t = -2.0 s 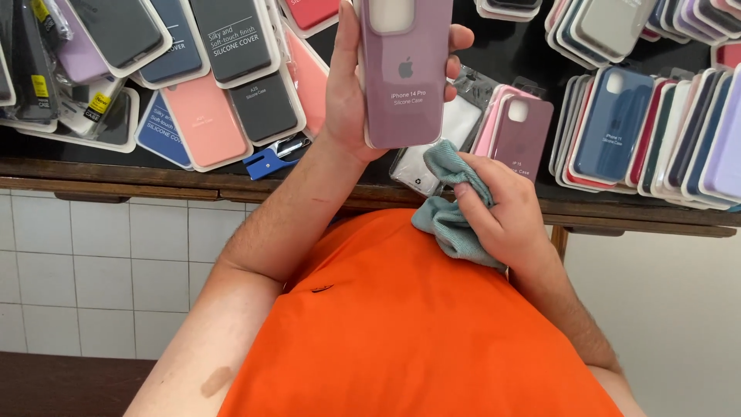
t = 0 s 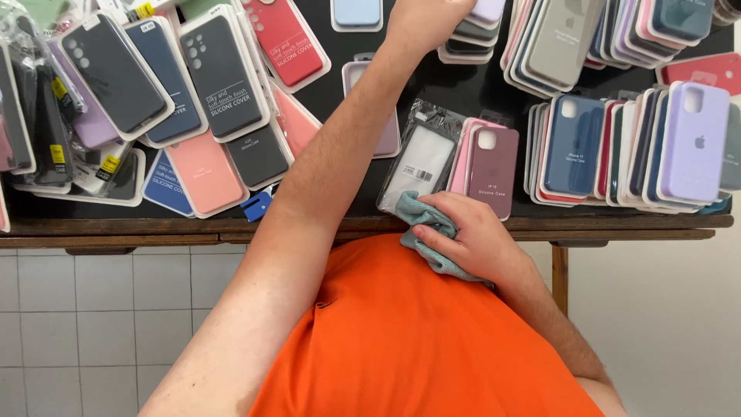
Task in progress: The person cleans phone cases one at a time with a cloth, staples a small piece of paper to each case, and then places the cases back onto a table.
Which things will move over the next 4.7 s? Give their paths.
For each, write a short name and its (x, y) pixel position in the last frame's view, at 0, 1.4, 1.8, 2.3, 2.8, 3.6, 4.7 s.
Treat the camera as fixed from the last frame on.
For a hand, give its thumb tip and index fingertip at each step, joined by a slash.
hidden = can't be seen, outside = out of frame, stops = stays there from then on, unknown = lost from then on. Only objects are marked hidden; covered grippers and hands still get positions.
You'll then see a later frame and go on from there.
lavender packaged phone case: (484, 9) hidden (402, 113) (407, 106) (400, 110) (390, 115) (377, 139)
teal cleaning cloth: (435, 237) (429, 137) (420, 140) (425, 155) (434, 152) (405, 191) (449, 248)
left hand: outside (400, 126)/(455, 110) (361, 112)/(449, 85) (390, 118)/(461, 95) (394, 122)/(470, 108) (352, 117)/(430, 102) (315, 89)/(432, 80)
right hand: (418, 227)/(415, 205) (389, 221)/(439, 106) (375, 251)/(409, 140) (404, 229)/(436, 108) (398, 240)/(427, 117) (377, 250)/(401, 146) (496, 228)/(460, 219)

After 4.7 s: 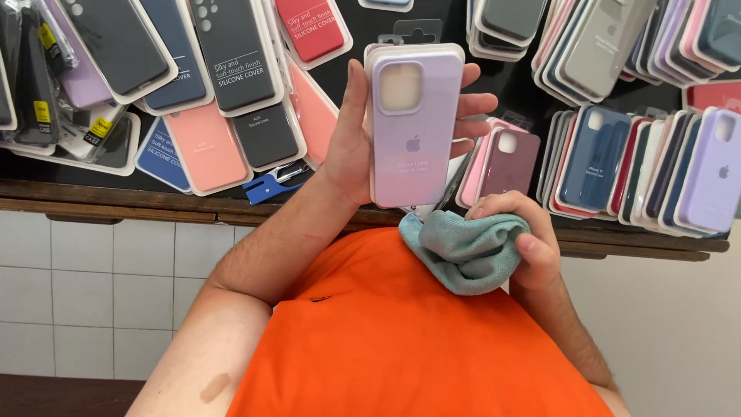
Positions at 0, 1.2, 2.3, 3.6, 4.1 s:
lavender packaged phone case: (415, 130) (446, 164) (421, 57) outside outside
dark green packaged phone case: (509, 14) (509, 14) (509, 14) outside outside
teal cleaning cloth: (465, 249) (483, 108) (441, 205) stops
left hand: (348, 65)/(472, 69) (448, 107)/(492, 117) (408, 82)/(403, 76) outside/(451, 7) (438, 1)/(444, 1)
right hand: (520, 235)/(479, 219) (459, 160)/(470, 105) (443, 154)/(432, 145) (429, 168)/(421, 160) (436, 163)/(426, 157)

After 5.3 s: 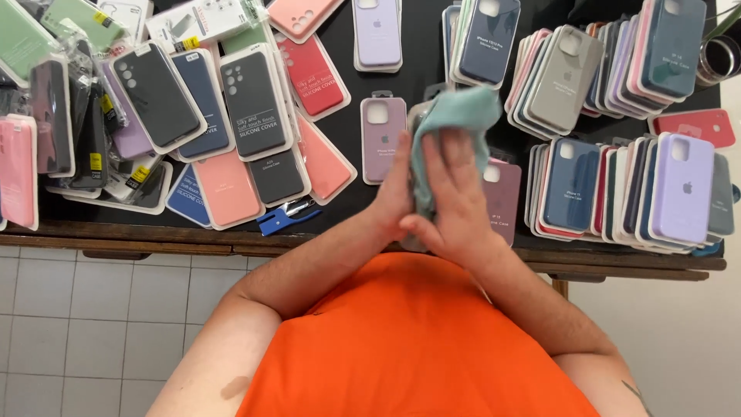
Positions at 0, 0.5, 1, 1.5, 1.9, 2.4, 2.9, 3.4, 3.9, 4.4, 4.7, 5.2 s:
dark green packaged phone case: (421, 156) (414, 130) (411, 131) (377, 122) (429, 152) (455, 170) (458, 169) (459, 171) (439, 164) (373, 258) (378, 319) outside
teal cleaning cloth: (446, 133) (445, 141) (430, 149) (421, 215) (411, 234) stops
left hand: (401, 124)/(455, 118) (380, 125)/(460, 107) (392, 150)/(448, 129) (321, 93)/(405, 70) (437, 151)/(416, 97) (431, 146)/(433, 103) (432, 147)/(434, 112) (433, 158)/(420, 108) (419, 182)/(402, 135) (363, 237)/(357, 215) (367, 304)/(356, 274) (204, 408)/(205, 395)
right hand: (402, 226)/(428, 132) (386, 270)/(414, 164) (396, 245)/(430, 150) (450, 182)/(437, 166) (428, 192)/(444, 165) (457, 184)/(463, 162) (458, 182)/(465, 161) (458, 187)/(463, 166) (432, 194)/(449, 158) (406, 230)/(403, 202) (407, 268)/(402, 254) (254, 376)/(255, 358)

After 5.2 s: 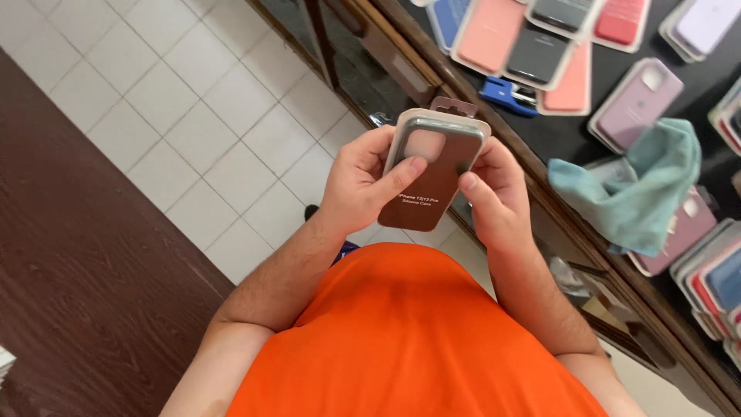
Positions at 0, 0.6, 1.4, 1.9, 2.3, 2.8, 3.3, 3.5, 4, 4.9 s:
dark green packaged phone case: (428, 171) (116, 6) outside outside outside outside outside outside (384, 10) (481, 68)
blue stapler: (509, 96) (509, 96) (509, 96) (509, 96) (509, 96) (509, 96) (509, 96) (509, 96) (509, 96) (492, 151)
left hand: (415, 160)/(419, 153) outside/(89, 5) outside outside outside outside outside outside (388, 1)/(404, 8) (471, 62)/(493, 50)
right hand: (455, 174)/(452, 166) (165, 29)/(170, 32) outside outside outside outside (193, 41)/(207, 40) (268, 112)/(280, 109) (380, 144)/(395, 143) (480, 170)/(501, 147)

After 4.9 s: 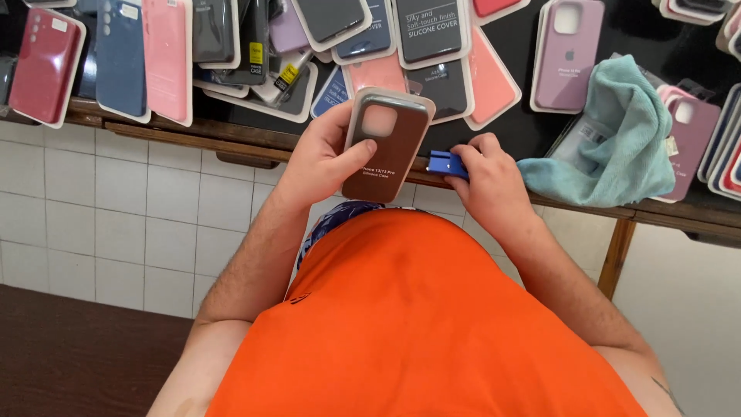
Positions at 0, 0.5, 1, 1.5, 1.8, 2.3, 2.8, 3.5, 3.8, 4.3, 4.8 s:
dark green packaged phone case: (384, 146) (370, 151) (358, 126) (351, 115) (354, 119) (354, 124) (351, 130) (349, 150) stops
blue stapler: (449, 164) (473, 165) (448, 139) (435, 126) (437, 134) (445, 146) (458, 133) (443, 129) (443, 130) stops
left hand: (372, 147)/(383, 122) (364, 138)/(405, 106) (357, 109)/(399, 91) (353, 98)/(394, 79) (359, 105)/(398, 83) (359, 109)/(401, 94) (351, 120)/(400, 102) (356, 148)/(397, 143) (360, 150)/(400, 144) (363, 150)/(385, 146) (364, 152)/(386, 148)
right hand: (451, 181)/(456, 151) (474, 184)/(467, 169) (452, 164)/(451, 148) (442, 158)/(442, 136) (443, 163)/(446, 138) (446, 159)/(457, 145) (455, 153)/(470, 132) (457, 138)/(447, 125) (453, 139)/(448, 126) (454, 141)/(455, 122) (453, 143)/(453, 122)

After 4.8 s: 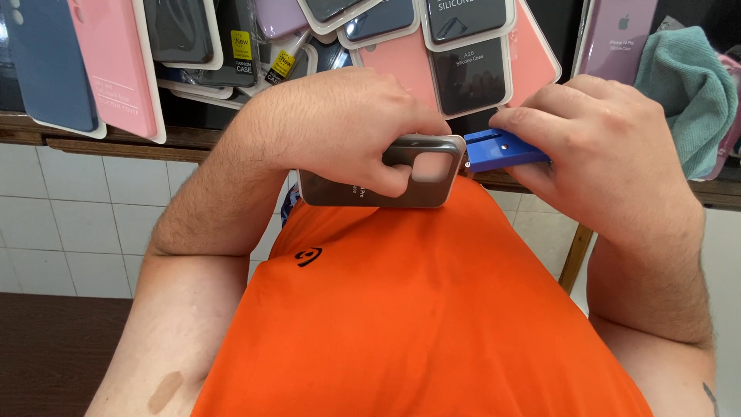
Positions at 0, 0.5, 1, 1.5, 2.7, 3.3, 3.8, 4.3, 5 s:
dark green packaged phone case: (384, 171) (381, 174) (380, 175) (381, 177) (574, 189) (732, 250) outside outside outside
teal cleaning cloth: (688, 97) (688, 97) (688, 97) (688, 97) (688, 97) (688, 97) (688, 97) (688, 97) (656, 146)
blue stapler: (504, 151) (497, 155) (495, 156) (498, 152) hidden (514, 123) stops
left hand: (405, 175)/(425, 162) (403, 177)/(432, 167) (405, 178)/(423, 173) (400, 180)/(426, 170) (560, 183)/(604, 116) outside outside outside (647, 161)/(675, 105)
right hand: (500, 147)/(502, 122) (489, 150)/(496, 129) (478, 144)/(519, 137) (501, 135)/(512, 125) (588, 221)/(582, 163) (714, 250)/(723, 237) outside (707, 132)/(707, 110) outside

